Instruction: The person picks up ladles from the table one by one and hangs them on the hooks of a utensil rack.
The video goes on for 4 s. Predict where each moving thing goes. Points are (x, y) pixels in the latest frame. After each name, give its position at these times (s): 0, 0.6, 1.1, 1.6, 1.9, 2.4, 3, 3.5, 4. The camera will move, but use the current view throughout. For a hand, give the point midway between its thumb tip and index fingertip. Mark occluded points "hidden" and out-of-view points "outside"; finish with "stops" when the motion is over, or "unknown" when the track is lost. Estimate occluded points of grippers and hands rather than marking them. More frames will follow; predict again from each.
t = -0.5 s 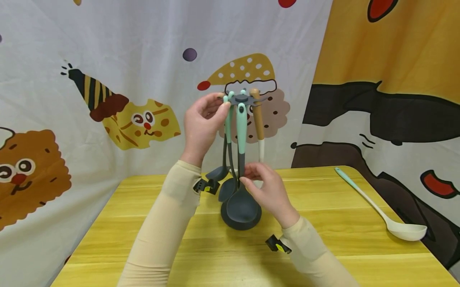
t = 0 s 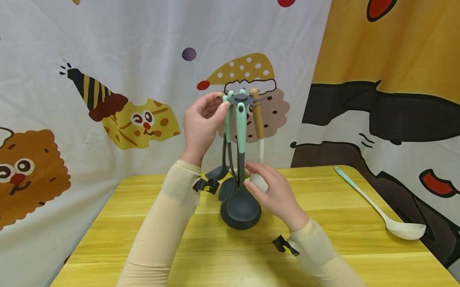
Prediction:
right hand: (246, 175) (251, 177) (255, 179) (260, 182) unknown

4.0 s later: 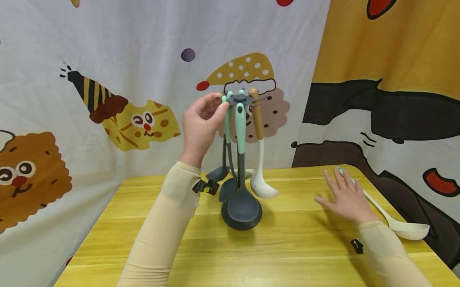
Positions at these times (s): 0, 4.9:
white ladle with mint handle: (376, 205) (357, 190)
right hand: (323, 185) (364, 197)

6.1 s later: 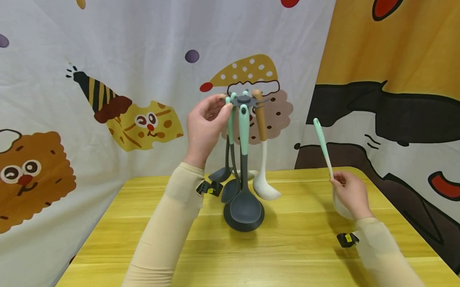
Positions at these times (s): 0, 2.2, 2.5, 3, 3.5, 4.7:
white ladle with mint handle: (331, 171) (287, 156) (285, 157) (276, 161) (267, 163) (263, 163)
right hand: (334, 178) (291, 173) (288, 174) (280, 178) (271, 181) (273, 180)

